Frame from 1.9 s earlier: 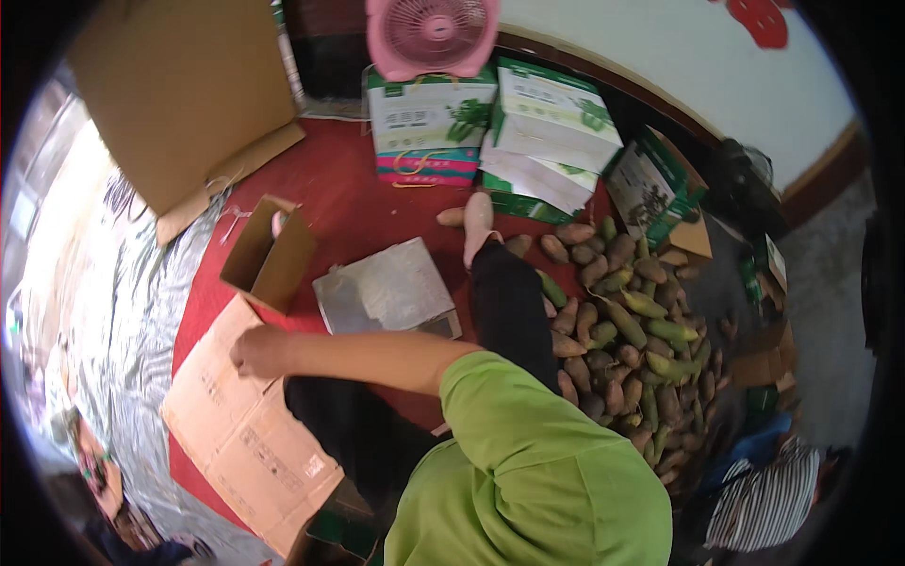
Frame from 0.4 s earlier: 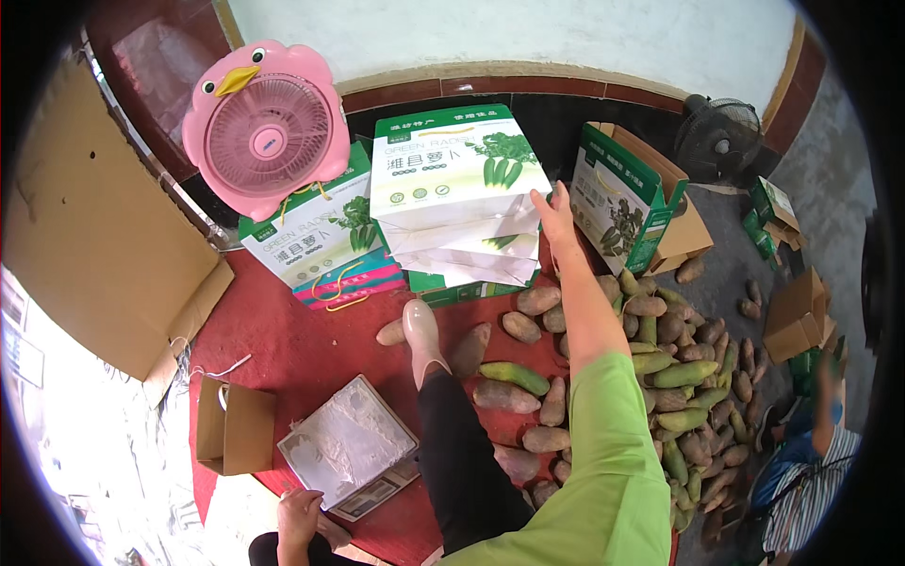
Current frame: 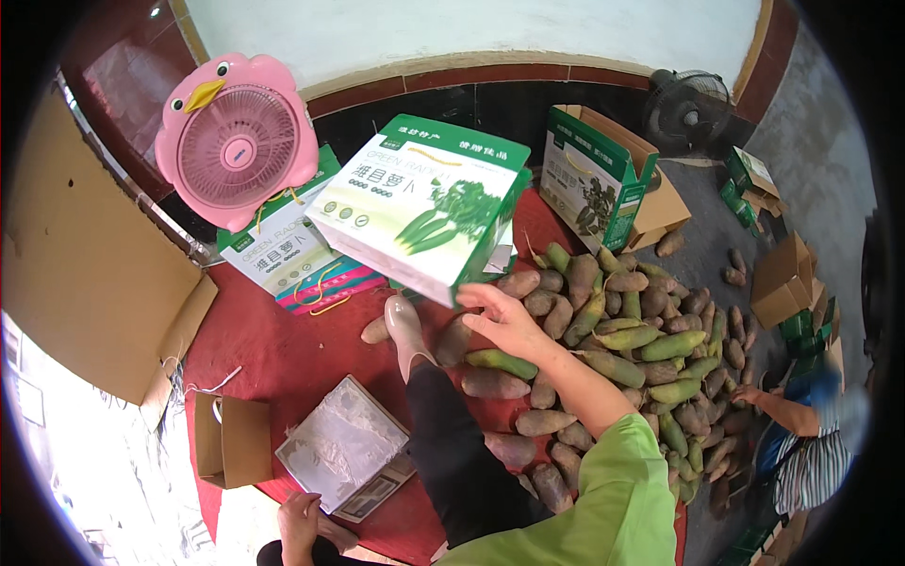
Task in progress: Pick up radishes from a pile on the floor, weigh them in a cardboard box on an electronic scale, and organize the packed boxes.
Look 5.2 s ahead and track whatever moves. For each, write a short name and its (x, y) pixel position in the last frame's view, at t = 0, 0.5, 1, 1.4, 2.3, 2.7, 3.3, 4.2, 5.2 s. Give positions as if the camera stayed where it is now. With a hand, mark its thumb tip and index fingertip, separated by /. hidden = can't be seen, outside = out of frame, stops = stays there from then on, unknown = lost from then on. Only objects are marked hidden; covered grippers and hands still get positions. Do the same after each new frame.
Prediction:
green and white radish gift box: (417, 202) (425, 212) (413, 216) (248, 350) (298, 517) (334, 490) (340, 482) (265, 526) (317, 496)
plump brown radish: hidden hidden hidden hidden hidden hidden (626, 417) (544, 350) hidden
left hand: (319, 503)/(317, 498) (318, 506)/(316, 500) (309, 512)/(308, 507) (261, 509)/(208, 500) (287, 527)/(283, 524) (280, 524)/(277, 524) (275, 523)/(272, 514) (293, 523)/(292, 516) (285, 519)/(283, 516)
right hand: (472, 310)/(474, 281) (522, 225)/(508, 233) (501, 293)/(511, 262) (419, 386)/(400, 371) (487, 376)/(479, 364) (558, 458)/(554, 459) (614, 442)/(620, 427) (540, 395)/(553, 345) (411, 359)/(408, 345)

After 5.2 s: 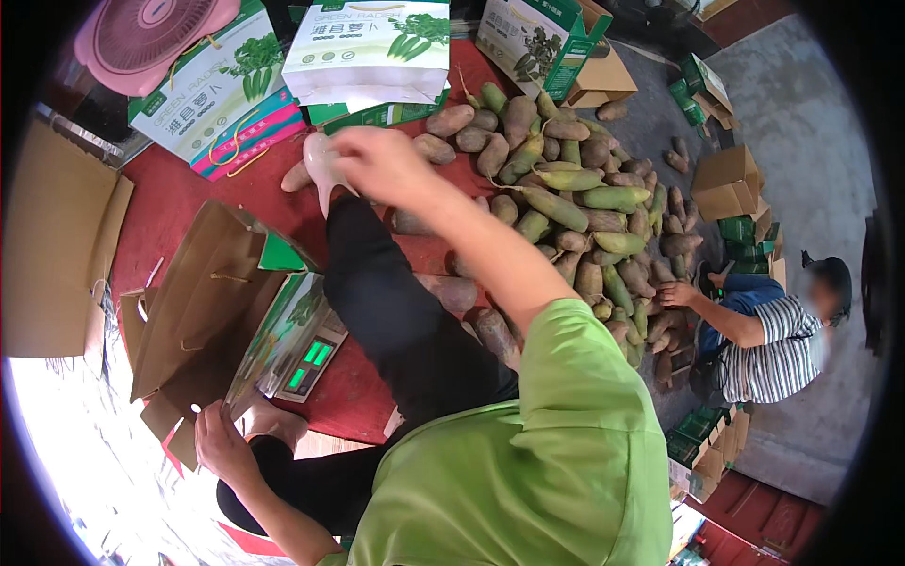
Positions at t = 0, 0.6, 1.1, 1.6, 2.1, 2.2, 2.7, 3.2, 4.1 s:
green and white radish gift box: (226, 323) (231, 324) (221, 314) (216, 324) (211, 307) (222, 294) (226, 322) (231, 318) (216, 321)
yellow-green tapered radish: (570, 178) (576, 184) (561, 180) (459, 121) (186, 361) hidden hidden hidden (253, 340)
long brownish-green radish: (556, 208) (556, 208) (556, 208) (556, 208) (556, 208) (556, 208) (556, 208) (556, 208) (548, 183)
right hand: (340, 168)/(336, 154) (541, 195)/(547, 175) (555, 184)/(556, 181) (520, 85)/(512, 91) (157, 330)/(162, 327) (171, 346)/(174, 342) (295, 179)/(293, 171) (519, 199)/(516, 180) (559, 181)/(563, 185)

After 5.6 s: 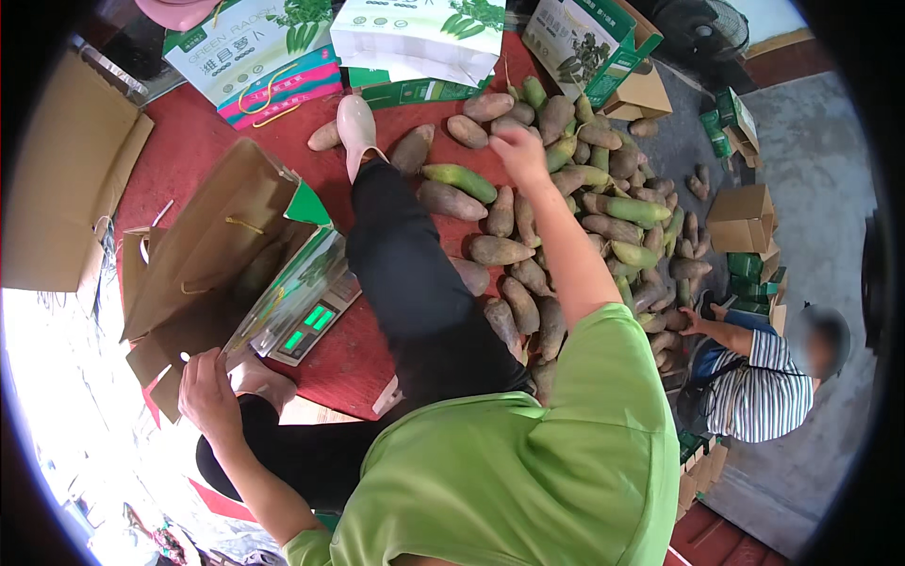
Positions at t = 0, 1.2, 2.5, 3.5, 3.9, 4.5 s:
green and white radish gift box: (233, 269) (222, 267) (229, 265) (241, 268) (225, 266) (227, 294)
olive-green radish: hidden (552, 225) (295, 227) stops
bright green radish: (461, 181) (461, 181) (461, 181) (450, 179) (458, 126) (142, 296)
right hand: (492, 143)/(495, 137) (555, 240)/(550, 244) (485, 168)/(489, 154) (467, 198)/(471, 170) (473, 154)/(483, 126) (190, 273)/(176, 254)

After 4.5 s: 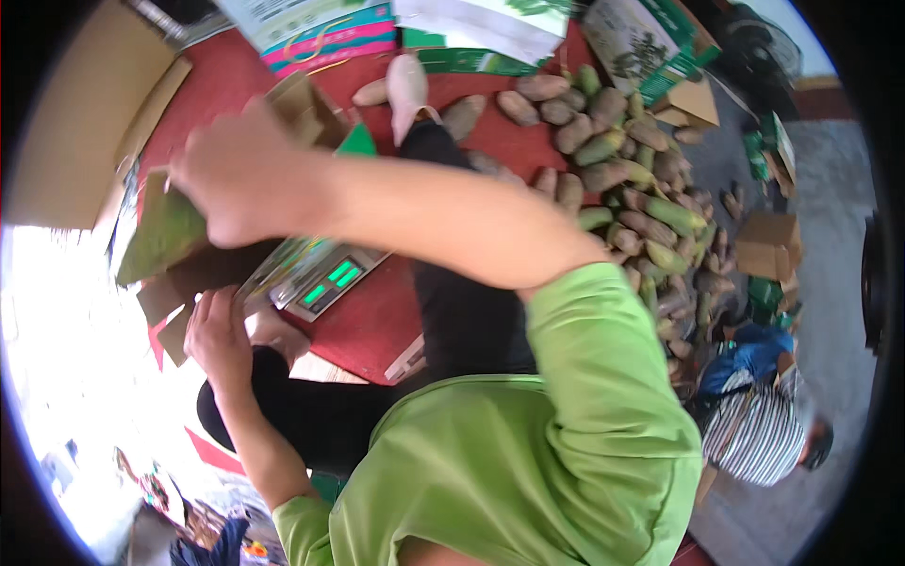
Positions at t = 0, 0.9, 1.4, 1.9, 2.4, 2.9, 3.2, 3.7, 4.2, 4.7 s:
green and white radish gift box: (254, 238) (271, 213) (267, 207) (252, 214) (248, 216) (252, 221) (259, 212) (267, 206) (258, 202) (246, 213)
bright green radish: (163, 231) hidden hidden (273, 237) stops
brown tapered radish: (531, 227) (531, 227) (531, 227) (536, 206) (426, 69) (235, 237) (306, 224) stops
elongated brown radish: (568, 194) (568, 194) (568, 194) (568, 194) (568, 194) (568, 194) (568, 194) (568, 194) (571, 194) (536, 153)
left hand: (235, 298)/(232, 292) (223, 297)/(219, 292) (228, 309)/(226, 299) (245, 318)/(241, 302) (244, 306)/(240, 296) (240, 298)/(236, 291) (241, 298)/(235, 293) (240, 296)/(227, 289) (237, 304)/(220, 293) (244, 300)/(228, 295)
right hand: (220, 208)/(207, 187) (563, 271)/(568, 262) (538, 231)/(536, 219) (542, 245)/(556, 216) (431, 126)/(434, 40) (244, 241)/(211, 186) (463, 76)/(463, 52) (578, 218)/(590, 215) (566, 209)/(572, 210) (562, 175)/(554, 174)

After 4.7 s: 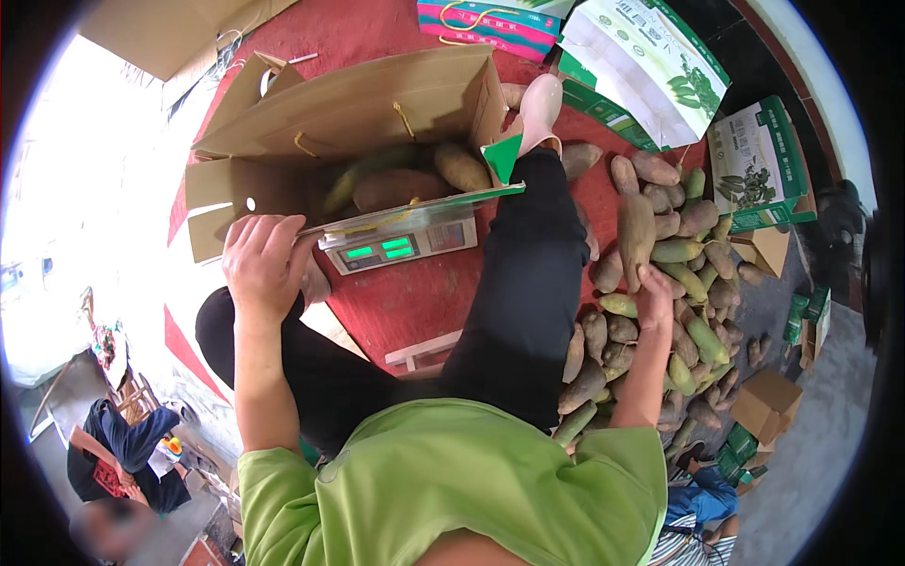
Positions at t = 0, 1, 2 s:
green and white radish gift box: (361, 149) (338, 168) (363, 151)
elongated brown radish: (636, 238) (372, 166) (372, 166)
right hand: (644, 268)/(636, 262) (427, 114)/(434, 86) (577, 319)/(575, 316)

